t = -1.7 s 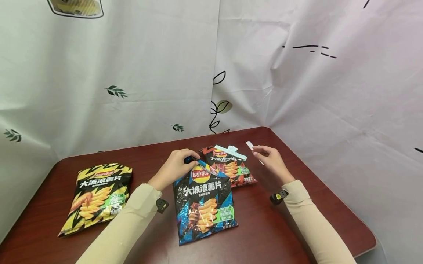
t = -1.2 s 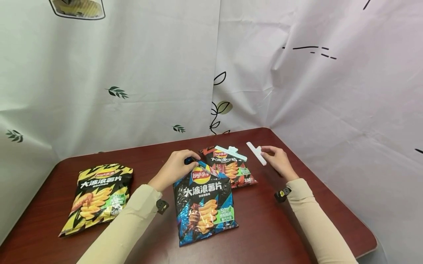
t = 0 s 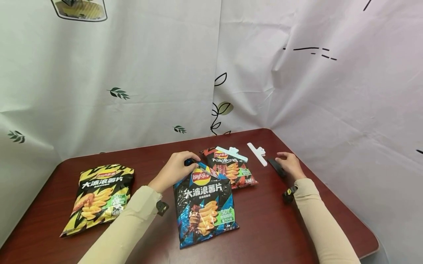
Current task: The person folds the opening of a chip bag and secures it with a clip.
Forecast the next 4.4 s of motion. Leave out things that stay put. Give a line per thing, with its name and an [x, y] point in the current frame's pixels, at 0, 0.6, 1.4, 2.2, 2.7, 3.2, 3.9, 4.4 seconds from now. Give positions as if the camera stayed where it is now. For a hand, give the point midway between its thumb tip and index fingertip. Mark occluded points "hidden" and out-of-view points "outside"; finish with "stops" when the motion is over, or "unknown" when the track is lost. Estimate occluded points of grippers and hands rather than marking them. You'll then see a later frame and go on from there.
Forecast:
right hand: [276, 157] [277, 163] [277, 164] [277, 164] [277, 162] [279, 163] [280, 166] [276, 160]

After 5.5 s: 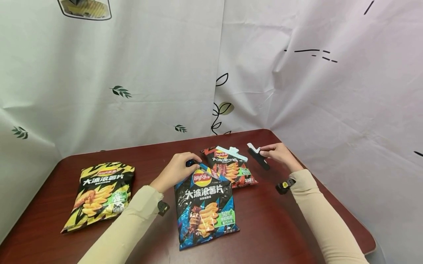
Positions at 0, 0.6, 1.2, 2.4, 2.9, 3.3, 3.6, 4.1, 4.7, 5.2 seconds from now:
black bag clip: [259, 159] [245, 158] [235, 160] [222, 165] [220, 166] [219, 166] [219, 167] [217, 168] [214, 169] [213, 171]
right hand: [259, 151] [245, 150] [233, 153] [218, 158] [216, 159] [217, 159] [216, 160] [214, 161] [212, 163] [211, 164]

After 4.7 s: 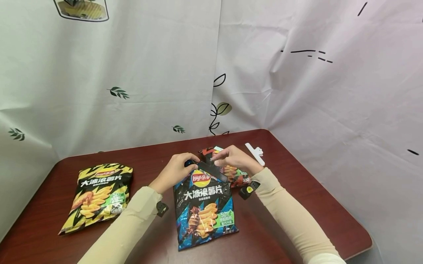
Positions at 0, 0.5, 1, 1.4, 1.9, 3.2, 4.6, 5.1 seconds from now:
right hand: [210, 163] [209, 164] [209, 165] [208, 166] [206, 166] [207, 165] [204, 169] [208, 173]

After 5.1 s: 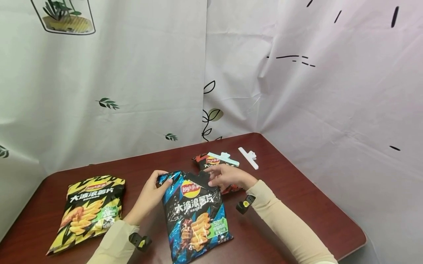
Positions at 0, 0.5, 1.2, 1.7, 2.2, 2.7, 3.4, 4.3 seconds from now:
blue and black chip bag: [195, 216] [190, 214] [181, 209] [178, 206] [177, 202] [177, 202] [177, 198] [176, 195]
black bag clip: [200, 180] [195, 178] [187, 173] [184, 171] [184, 168] [183, 169] [183, 166] [181, 166]
left hand: [165, 178] [161, 176] [151, 171] [148, 167] [143, 166] [142, 167] [142, 170] [142, 171]
right hand: [202, 179] [198, 178] [189, 173] [186, 170] stops

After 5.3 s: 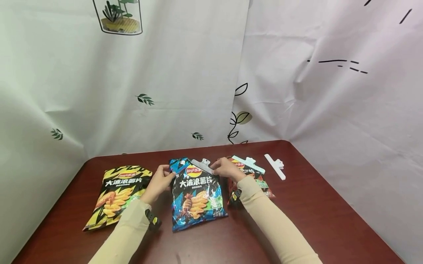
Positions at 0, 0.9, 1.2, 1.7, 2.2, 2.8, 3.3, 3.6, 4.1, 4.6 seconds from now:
blue and black chip bag: [196, 192] [192, 190] [192, 189] [190, 189] [187, 188] stops
left hand: [167, 171] [167, 172] [168, 173] [169, 174] [170, 176] [153, 166] [113, 169] [99, 174] [97, 180] [100, 183]
right hand: [208, 172] [205, 171] [204, 171] [202, 173] [200, 174] [189, 169] [170, 172] [159, 179] [147, 188] [140, 194]

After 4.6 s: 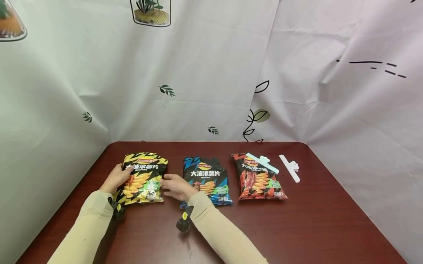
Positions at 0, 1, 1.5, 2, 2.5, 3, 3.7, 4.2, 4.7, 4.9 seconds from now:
yellow and black chip bag: [141, 177] [143, 175] [149, 169] [165, 161] [175, 158] [188, 159] [200, 170] [208, 177] [213, 183] [214, 185]
left hand: [121, 167] [120, 164] [125, 155] [140, 146] [151, 144] [165, 146] [178, 156] [186, 164] [192, 171] [193, 173]
right hand: [156, 181] [156, 180] [162, 175] [177, 166] [191, 163] [204, 164] [217, 174] [226, 181] [231, 187] [233, 189]

